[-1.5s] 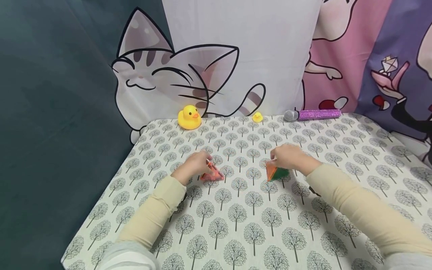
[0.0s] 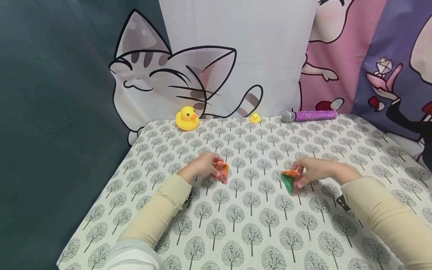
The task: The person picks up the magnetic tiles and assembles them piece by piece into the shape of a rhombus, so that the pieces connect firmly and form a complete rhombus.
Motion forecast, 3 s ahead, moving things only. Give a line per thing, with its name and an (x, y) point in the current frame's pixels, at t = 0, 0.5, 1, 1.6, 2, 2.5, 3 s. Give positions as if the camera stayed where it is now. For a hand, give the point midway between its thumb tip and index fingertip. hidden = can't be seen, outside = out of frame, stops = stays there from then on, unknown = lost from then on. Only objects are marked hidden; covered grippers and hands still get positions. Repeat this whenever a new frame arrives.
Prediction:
pink and orange magnetic tile pyramid: (221, 171) (228, 172) (234, 174) (240, 176) (242, 176) (246, 177) (246, 178)
green and orange magnetic tile pyramid: (290, 181) (282, 179) (273, 178) (264, 178) (261, 177) (257, 177) (257, 178)
left hand: (221, 169) (227, 171) (233, 173) (240, 173) (242, 174) (245, 175) (246, 175)
right hand: (296, 182) (287, 181) (278, 181) (268, 179) (264, 179) (261, 179) (260, 179)

